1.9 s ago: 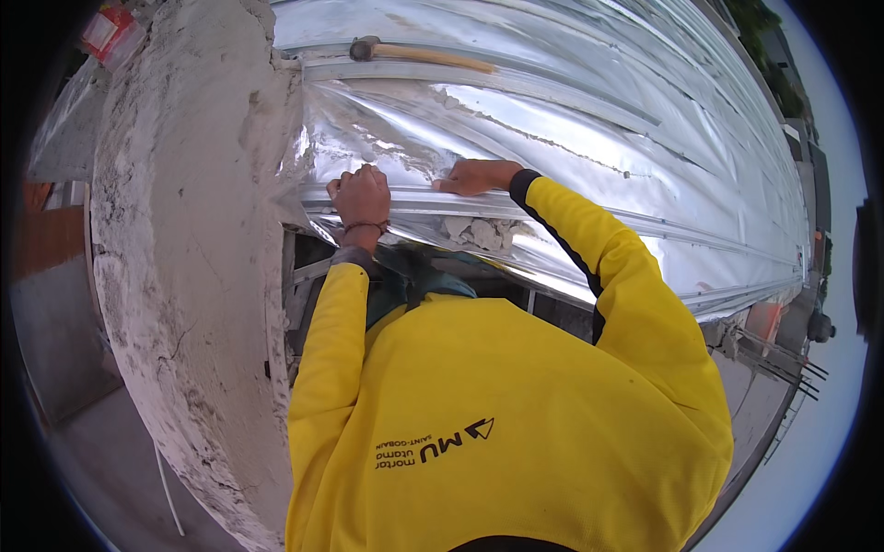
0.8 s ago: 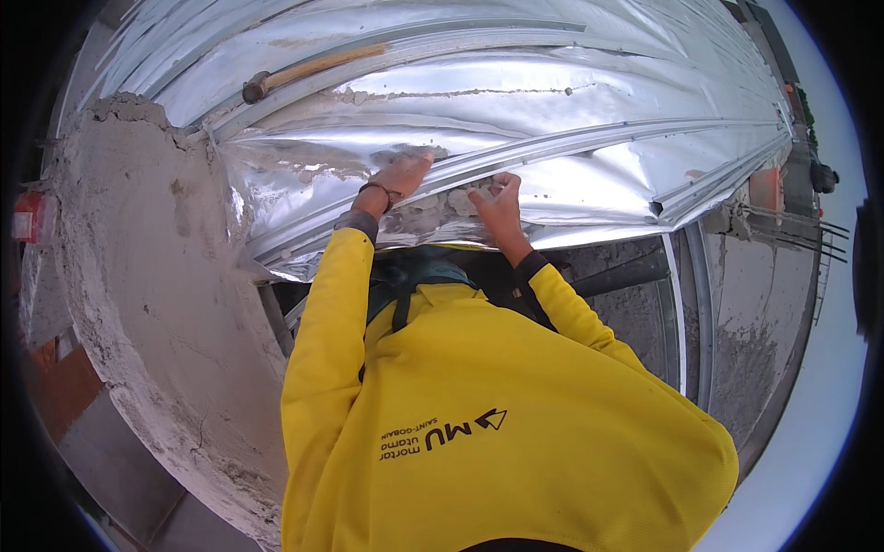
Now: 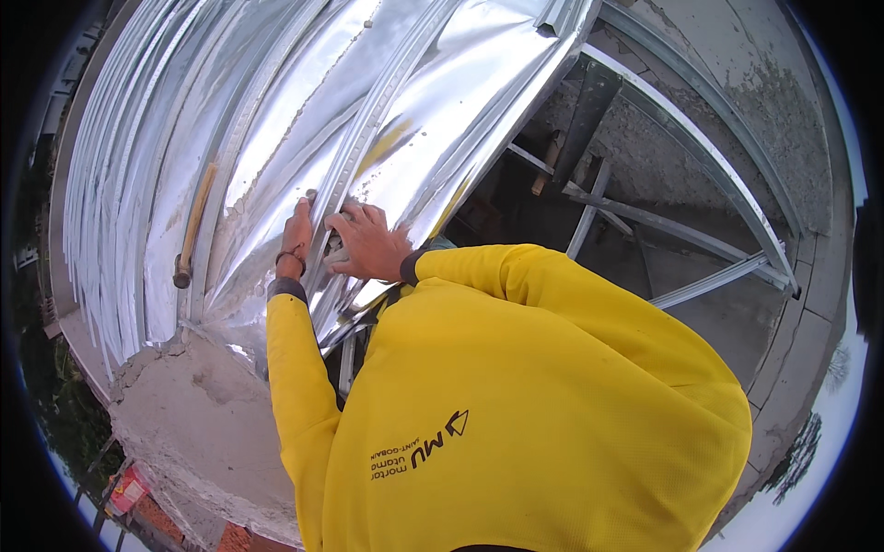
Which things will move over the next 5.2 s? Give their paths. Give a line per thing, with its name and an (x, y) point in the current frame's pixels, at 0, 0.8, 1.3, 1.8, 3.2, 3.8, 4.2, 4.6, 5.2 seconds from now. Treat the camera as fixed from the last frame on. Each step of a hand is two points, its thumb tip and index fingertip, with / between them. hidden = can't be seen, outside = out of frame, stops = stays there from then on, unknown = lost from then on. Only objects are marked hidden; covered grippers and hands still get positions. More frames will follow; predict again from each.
clump of grey mortar rubble: (336, 251) (327, 241) (319, 243) (332, 241) hidden hidden hidden hidden hidden
left hand: (301, 197)/(309, 212) (279, 211)/(302, 228) (266, 215)/(285, 233) (307, 239)/(290, 234) (318, 249)/(298, 232) (311, 250)/(289, 230) (302, 252)/(281, 229) (297, 251)/(274, 226) (306, 251)/(284, 228)
right hand: (338, 270)/(334, 224) (333, 261)/(329, 247) (336, 249)/(333, 240) (356, 310)/(346, 289) (361, 330)/(359, 324) (371, 327)/(369, 323) (370, 324)/(369, 317) (363, 296)/(361, 287) (399, 241)/(389, 242)

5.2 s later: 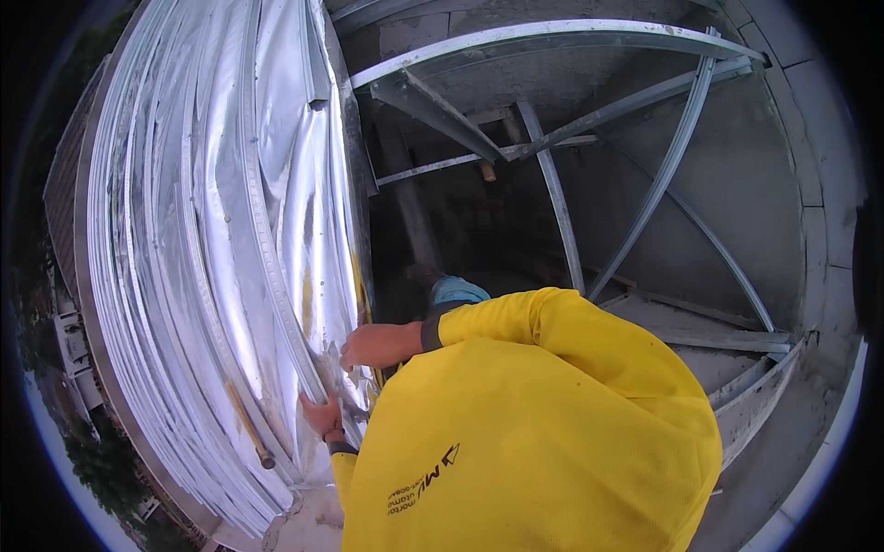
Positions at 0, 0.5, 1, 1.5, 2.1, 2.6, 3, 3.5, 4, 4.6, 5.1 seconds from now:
left hand: (328, 393)/(302, 388) (335, 393)/(309, 386) (338, 383)/(317, 383) (336, 377)/(320, 378) (342, 379)/(330, 380) (340, 381)/(337, 384) (337, 377)/(335, 379) (325, 369)/(323, 374) (329, 370)/(327, 376) (338, 374)/(336, 379) (338, 379)/(334, 386)
right hand: (358, 361)/(352, 367) (417, 83)/(414, 72) (441, 46)/(456, 44) stops

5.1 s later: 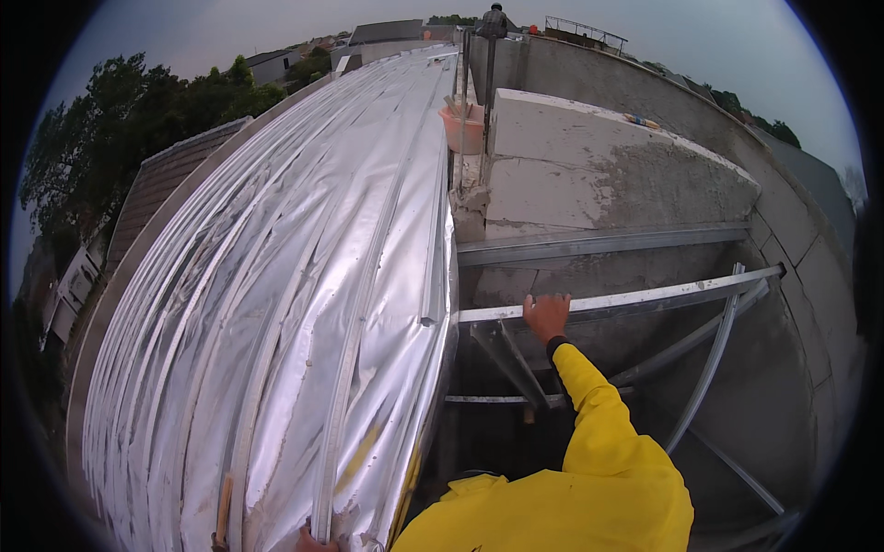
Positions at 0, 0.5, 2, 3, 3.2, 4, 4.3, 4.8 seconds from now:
left hand: (333, 534)/(325, 538) (328, 539)/(315, 541) (326, 545)/(309, 534) (331, 546)/(308, 532) (333, 542)/(308, 529) (336, 542)/(320, 528) (340, 537)/(323, 520) (337, 539)/(321, 520)

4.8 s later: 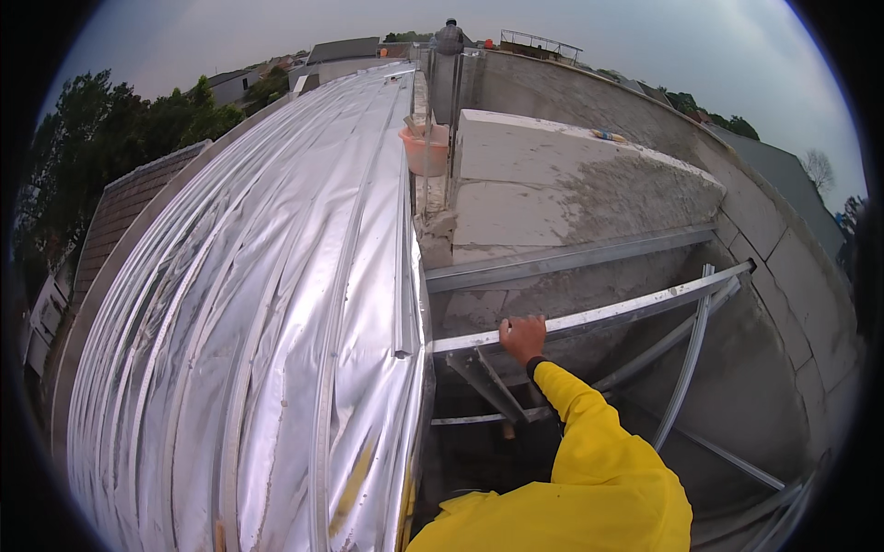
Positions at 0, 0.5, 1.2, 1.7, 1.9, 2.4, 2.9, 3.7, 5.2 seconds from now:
right hand: (507, 322)/(512, 327) (506, 323)/(511, 326) (507, 322)/(512, 326) (514, 318)/(520, 322) (511, 314)/(518, 316) (511, 308)/(521, 308) (510, 304)/(525, 305) (507, 294)/(528, 292) (501, 294)/(516, 289)

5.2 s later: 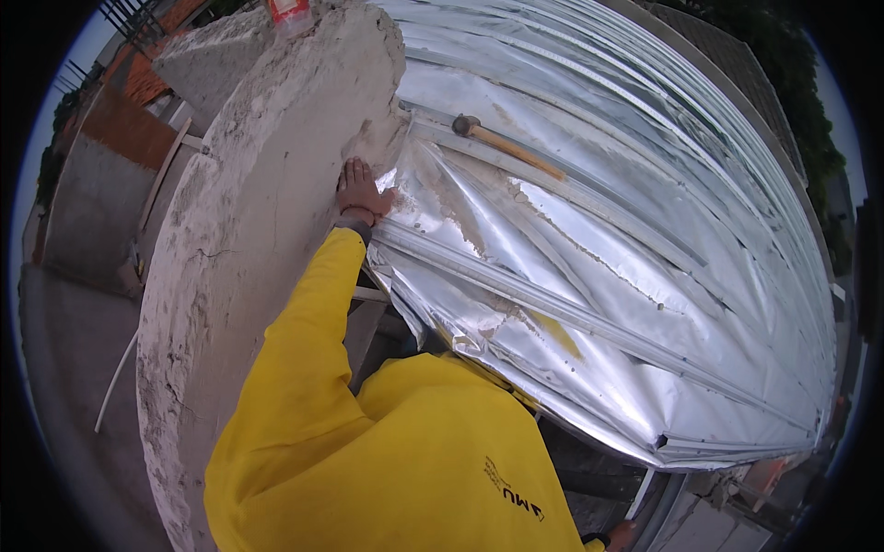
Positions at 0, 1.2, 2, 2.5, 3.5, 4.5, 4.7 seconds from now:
left hand: (398, 193)/(370, 158) (407, 180)/(398, 144) (402, 112)/(399, 107) (401, 107)/(398, 102) (556, 333)/(561, 319) (439, 202)/(428, 169) (439, 203)/(437, 170)
right hand: (633, 522)/(625, 533) (623, 530)/(614, 539) (630, 529)/(616, 541) (628, 531)/(615, 540) (627, 532)/(615, 541) (623, 532)/(615, 541) (617, 534)/(605, 540)

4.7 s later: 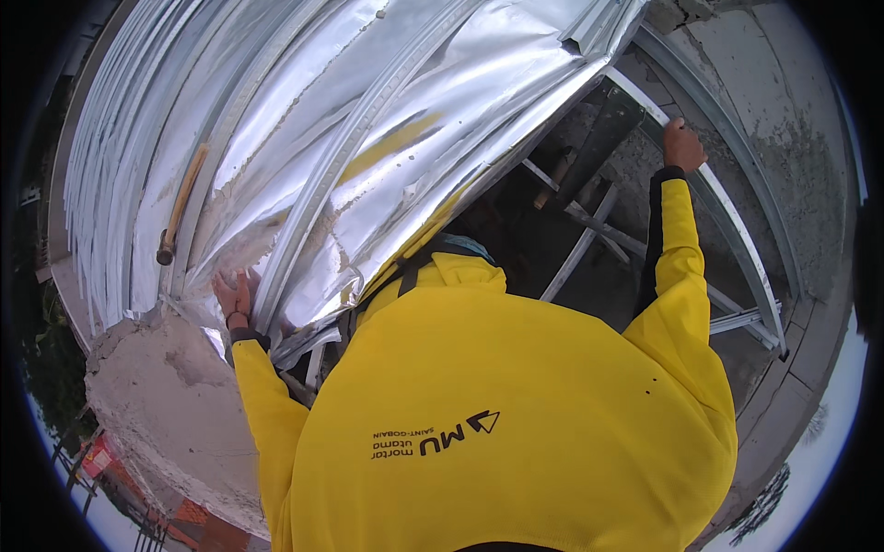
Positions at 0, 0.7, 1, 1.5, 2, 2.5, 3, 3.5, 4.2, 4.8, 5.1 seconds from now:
left hand: (244, 269)/(217, 267) (233, 270)/(223, 271) (236, 255)/(228, 257) (427, 224)/(429, 195) (407, 217)/(401, 178) (335, 176)/(311, 154) (342, 173)/(317, 154) (348, 174)/(323, 156) (354, 173)/(326, 158) stops
right hand: (684, 126)/(686, 139) (683, 116)/(678, 130) (684, 110)/(684, 122) (679, 117)/(678, 131) (677, 118)/(676, 132) (675, 116)/(674, 134) stops

